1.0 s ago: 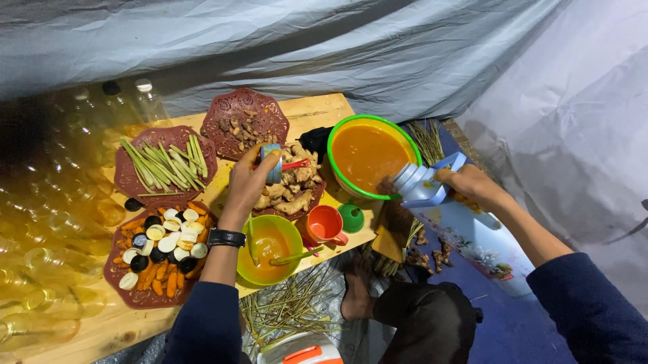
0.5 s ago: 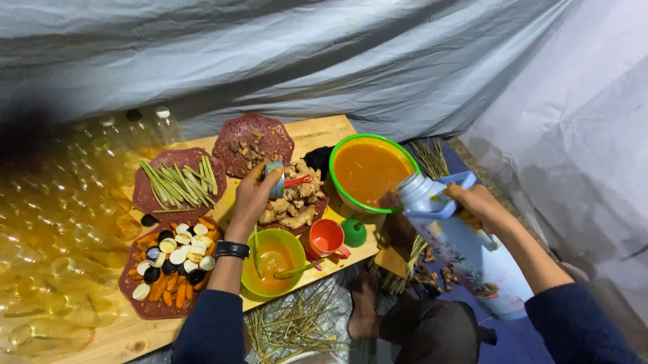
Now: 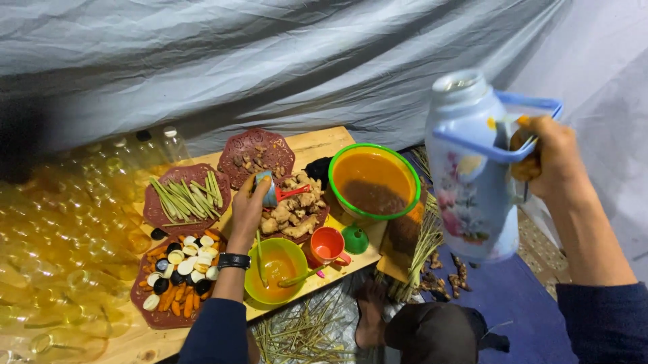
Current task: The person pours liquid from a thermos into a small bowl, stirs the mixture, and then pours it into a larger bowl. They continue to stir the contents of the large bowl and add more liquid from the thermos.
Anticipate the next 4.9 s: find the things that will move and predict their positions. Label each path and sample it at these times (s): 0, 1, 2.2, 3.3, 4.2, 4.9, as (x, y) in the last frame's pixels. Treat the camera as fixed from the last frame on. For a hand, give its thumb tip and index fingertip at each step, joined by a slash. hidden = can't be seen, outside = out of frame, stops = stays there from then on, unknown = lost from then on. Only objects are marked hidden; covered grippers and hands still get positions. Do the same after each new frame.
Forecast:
light blue floral thermos: (472, 170) (327, 78) (325, 90) (319, 99) stops
blue thermos lid: (266, 189) (252, 204) (258, 208) (301, 191) (323, 39) (325, 45)
left hand: (267, 183)/(256, 175) (251, 206)/(246, 188) (259, 209)/(250, 198) (295, 201)/(297, 185) (284, 204)/(297, 198) (258, 199)/(263, 194)
right hand: (530, 120)/(528, 142) (371, 77)/(361, 87) (353, 89)/(343, 97) (306, 203)/(319, 181) (317, 50)/(320, 25) (320, 94)/(321, 74)

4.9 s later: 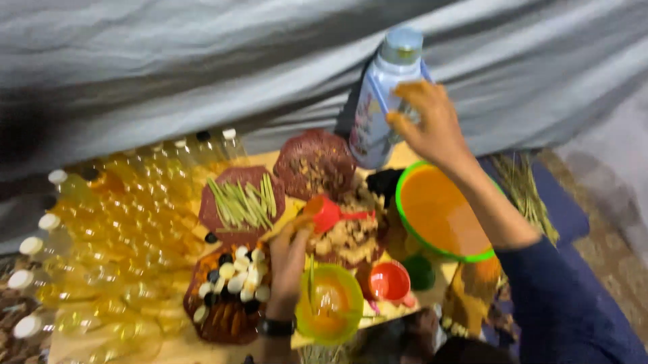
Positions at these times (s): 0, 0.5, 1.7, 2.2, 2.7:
yellow-green stirring spoon: (339, 314) (348, 317) (443, 216) (444, 200) (457, 231)
left hand: (310, 229)/(314, 220) (316, 262)/(309, 256) (321, 257)/(314, 249) stops
right hand: (392, 117)/(395, 93) (368, 303)/(370, 292) (453, 231)/(450, 231) (461, 201)/(462, 202) (471, 243)/(470, 239)

